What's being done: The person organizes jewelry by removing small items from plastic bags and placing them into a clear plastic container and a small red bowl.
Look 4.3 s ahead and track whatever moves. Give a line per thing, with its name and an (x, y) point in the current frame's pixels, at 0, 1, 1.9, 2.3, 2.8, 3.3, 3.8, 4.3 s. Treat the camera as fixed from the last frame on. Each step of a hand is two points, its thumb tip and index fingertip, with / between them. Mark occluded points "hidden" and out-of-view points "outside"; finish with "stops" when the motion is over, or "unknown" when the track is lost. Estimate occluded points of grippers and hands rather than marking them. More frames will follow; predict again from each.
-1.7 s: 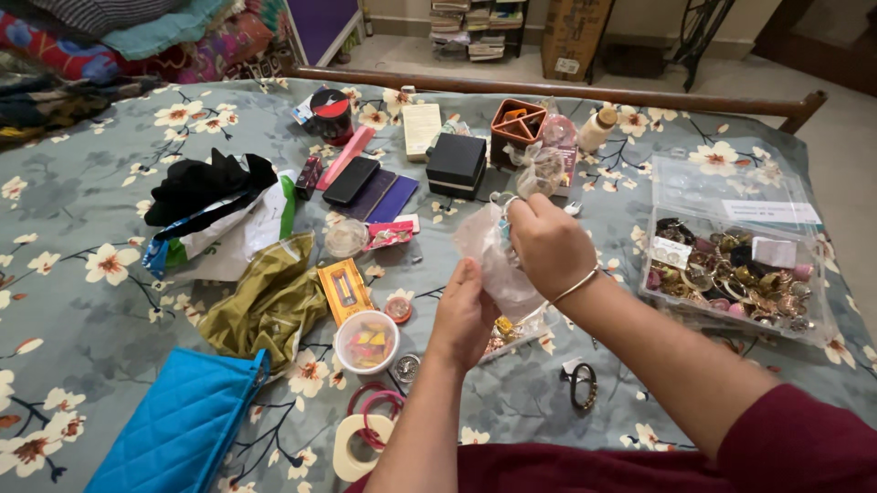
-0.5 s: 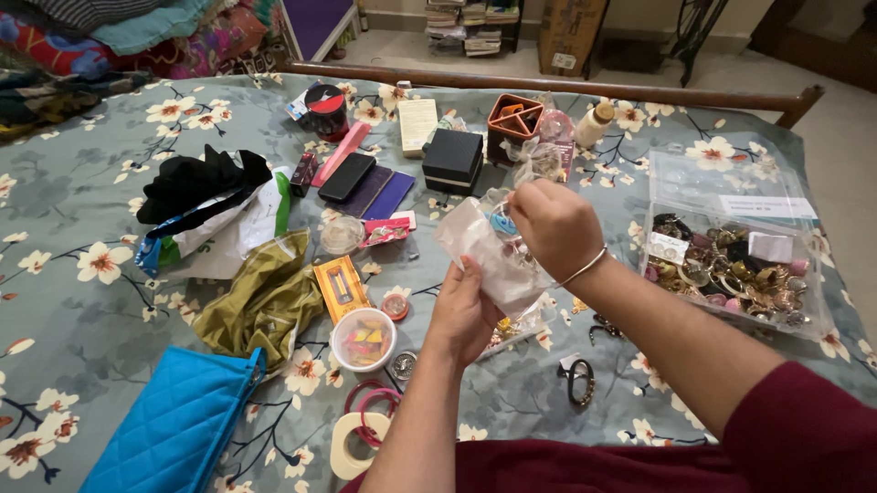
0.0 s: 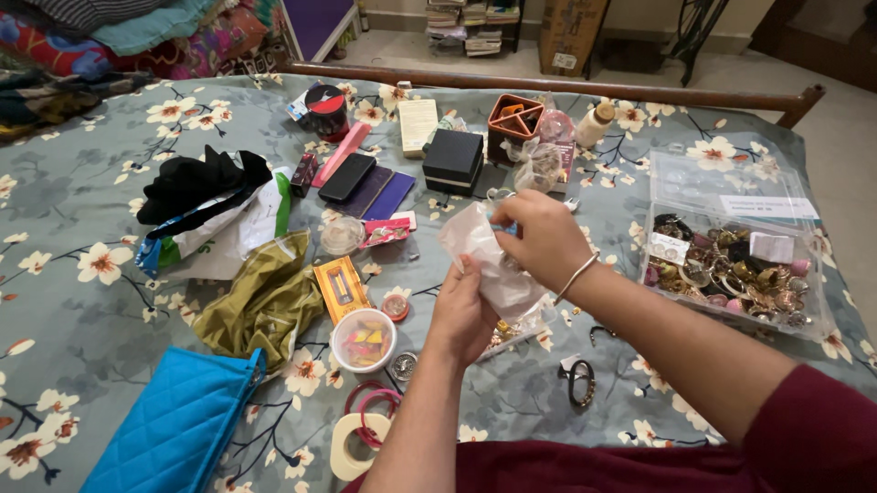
white paper pouch: (491, 260) (460, 252) (480, 256) (472, 253) (438, 256) (416, 260) (450, 257) (458, 260)
left hand: (466, 255)/(494, 239) (433, 246)/(463, 230) (447, 249)/(480, 226) (439, 249)/(465, 226) (396, 248)/(452, 213) (364, 262)/(404, 226) (399, 256)/(443, 222) (396, 249)/(455, 215)
right hand: (497, 235)/(498, 223) (515, 260)/(515, 252) (482, 246)/(485, 235) (480, 245)/(492, 231) (474, 286)/(476, 269) (467, 258)/(469, 244) (452, 234)/(448, 223) (473, 262)/(470, 247)

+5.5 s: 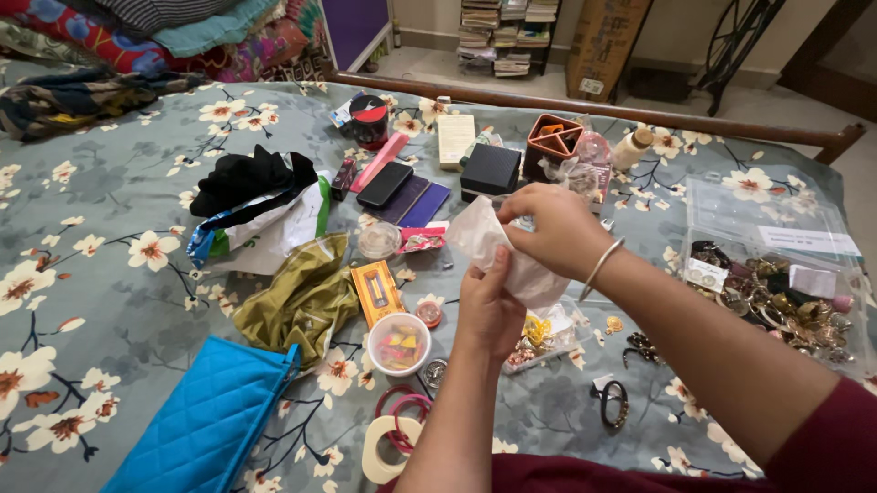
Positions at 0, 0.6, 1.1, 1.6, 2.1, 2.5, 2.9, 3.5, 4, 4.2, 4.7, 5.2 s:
white paper pouch: (504, 255) (521, 270) (553, 297) (536, 329) (533, 334) (531, 330) (525, 331) (529, 330) (521, 337) stops
clear plastic container lid: hidden hidden (596, 271) (596, 271) (596, 271) (596, 271) (584, 277) (537, 312) (527, 329) stops
left hand: (500, 250)/(508, 231) (502, 259)/(501, 245) (501, 296)/(510, 295) (504, 335)/(488, 322) (489, 333)/(479, 305) (488, 338)/(490, 318) (483, 331)/(487, 313) (497, 342)/(483, 320) (480, 325)/(480, 331) (492, 319)/(481, 334) (493, 330)/(480, 340) (494, 322)/(484, 327)
right hand: (502, 230)/(501, 219) (566, 279)/(564, 267) (601, 286)/(593, 287) (560, 318)/(572, 299) (556, 328)/(566, 310) (590, 297)/(590, 294) (587, 315)/(583, 265) (567, 340)/(529, 291) (554, 365)/(516, 306) (551, 365)/(513, 307) (547, 366)/(510, 307) (540, 367)/(516, 303)

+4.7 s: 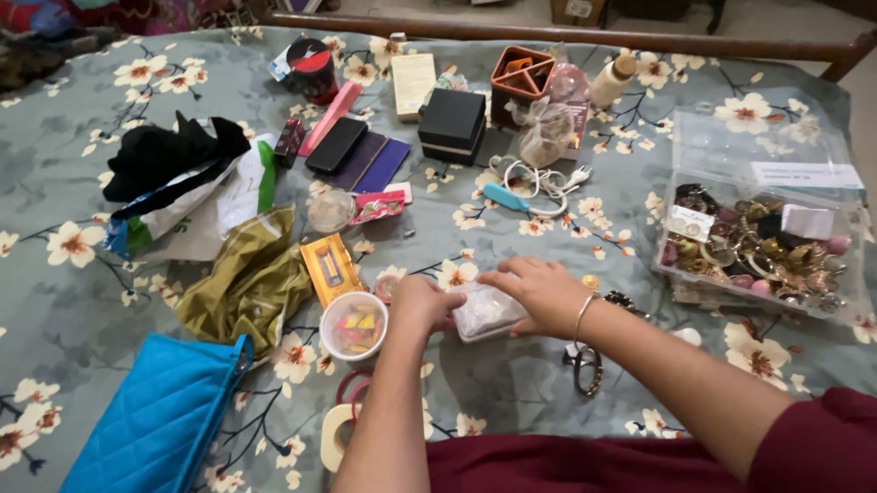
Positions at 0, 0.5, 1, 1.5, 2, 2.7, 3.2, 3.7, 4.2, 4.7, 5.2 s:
white paper pouch: (486, 310) (489, 306) (503, 292) (500, 293) (533, 246) (498, 246) (499, 240) (499, 240) (479, 245) (503, 232) (502, 223)
small clear plastic jewelry container: (488, 316) (492, 313) (502, 299) (499, 300) (524, 264) (490, 264) (493, 257) (494, 255) (472, 262) (488, 251) (491, 240)
clear plastic container lid: (486, 307) (493, 303) (505, 290) (502, 290) (544, 242) (501, 242) (504, 233) (503, 232) (475, 239) (500, 229) (500, 218)
left hand: (463, 299)/(450, 311) (465, 290)/(455, 296) (478, 291)/(473, 296) (479, 291)/(473, 294) (485, 240)/(500, 232) (450, 236)/(458, 226) (460, 227)/(483, 222) (459, 228)/(468, 229) (433, 236)/(445, 236) (470, 237)/(445, 223) (485, 236)/(432, 209)
right hand: (518, 336)/(477, 276) (512, 337)/(484, 271) (504, 333)/(517, 263) (513, 338)/(520, 264) (525, 268)/(526, 224) (515, 237)/(493, 216) (542, 244)/(518, 232) (547, 254)/(529, 241) (521, 265)/(500, 253) (514, 265)/(505, 215) (508, 261)/(509, 185)

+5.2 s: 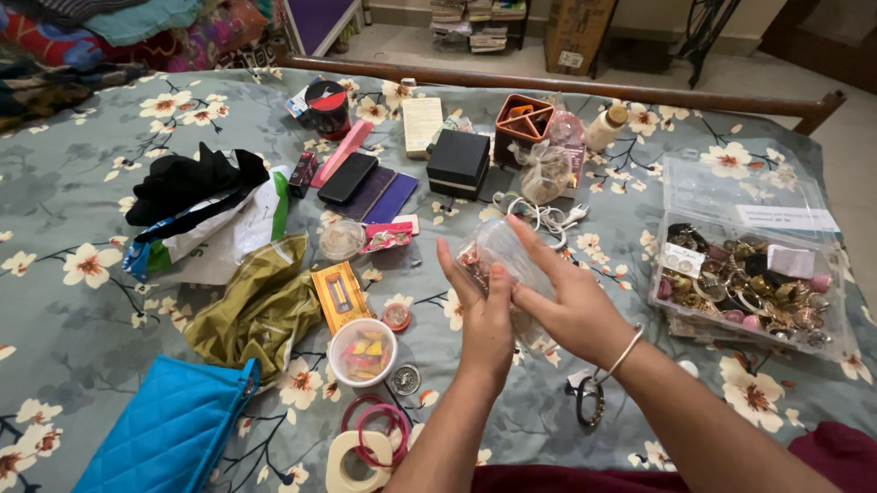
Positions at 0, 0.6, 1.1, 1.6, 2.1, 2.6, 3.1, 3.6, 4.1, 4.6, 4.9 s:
white paper pouch: (510, 257) (518, 248) (522, 254) (539, 232) (517, 254) (518, 255) (510, 259) (517, 273) (521, 280) (509, 286) (509, 306)
small clear plastic jewelry container: (502, 274) (505, 261) (512, 269) (529, 251) (511, 270) (515, 274) (506, 277) (511, 287) (513, 296) (506, 295) (507, 314)
clear plastic container lid: (515, 253) (525, 243) (529, 248) (542, 223) (520, 247) (521, 248) (510, 251) (519, 267) (525, 275) (510, 283) (510, 304)
left hand: (495, 270)/(442, 244) (547, 293)/(478, 235) (526, 289)/(474, 241) (468, 271)/(439, 248) (496, 272)/(456, 239) (505, 268)/(472, 222) (460, 260)/(452, 237) (475, 276)/(435, 234) (479, 279)/(450, 241) (459, 273)/(468, 264) (466, 290)/(460, 299)
right hand: (517, 294)/(516, 222) (554, 269)/(539, 233) (504, 302)/(546, 230) (535, 295)/(574, 216) (524, 309)/(551, 239) (533, 311)/(545, 249) (533, 317)/(573, 235) (560, 308)/(558, 260) (538, 306)/(534, 260) (521, 328)/(525, 272) (522, 348)/(533, 290)

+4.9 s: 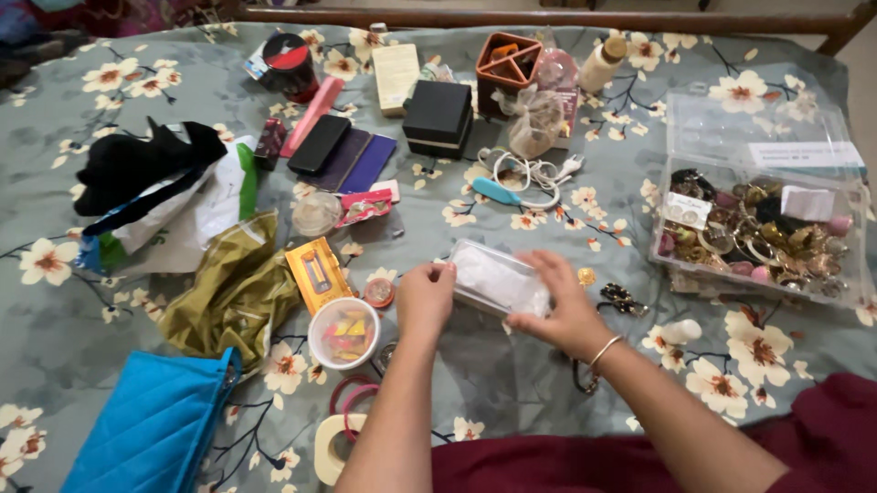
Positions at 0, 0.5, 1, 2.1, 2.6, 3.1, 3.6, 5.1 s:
white paper pouch: (497, 278) (504, 298) (501, 303) (496, 301) (502, 305) stops
small clear plastic jewelry container: (496, 286) (505, 304) (502, 307) (496, 308) (503, 310) stops
clear plastic container lid: (499, 275) (505, 295) (502, 298) (496, 298) (503, 301) stops
left hand: (451, 264)/(446, 272) (466, 280)/(448, 276) (467, 281)/(456, 274) (459, 281)/(456, 285) (463, 284)/(444, 299) (474, 301)/(450, 314) (467, 281)/(453, 306) (473, 291)/(460, 282)
right hand: (512, 323)/(522, 260) (550, 293)/(550, 277) (546, 285)/(543, 276) (536, 272)/(534, 272) (541, 275)/(540, 273) (557, 301)/(557, 308) (563, 296)/(562, 308) (541, 291)/(543, 276)

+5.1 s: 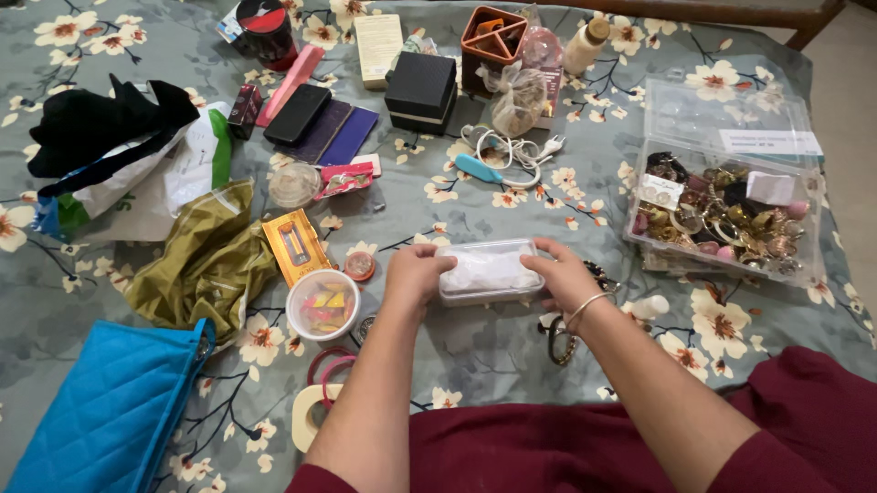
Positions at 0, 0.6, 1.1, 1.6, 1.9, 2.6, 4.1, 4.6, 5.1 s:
white paper pouch: (488, 268) (490, 286) (500, 297) (528, 269) (530, 262) (539, 247) (504, 246) (507, 231) (508, 231)
small clear plastic jewelry container: (489, 277) (491, 290) (500, 285) (527, 252) (529, 246) (541, 232) (501, 262) (505, 246) (506, 247)
clear plastic container lid: (489, 266) (491, 288) (500, 303) (528, 275) (530, 269) (539, 256) (505, 239) (507, 223) (508, 223)
left hand: (456, 258)/(443, 249) (469, 276)/(454, 262) (468, 320)/(476, 255) (511, 295)/(500, 227) (512, 280)/(504, 216) (497, 272)/(472, 193) (443, 225)/(454, 227) (464, 220)/(465, 209) (463, 219)/(468, 209)
right hand: (523, 259)/(526, 245) (530, 252)/(525, 248) (523, 298)/(536, 261) (537, 295)/(564, 230) (541, 296)/(562, 202) (580, 281)/(589, 204) (569, 237)/(538, 258) (553, 272)/(548, 213) (526, 284)/(553, 206)

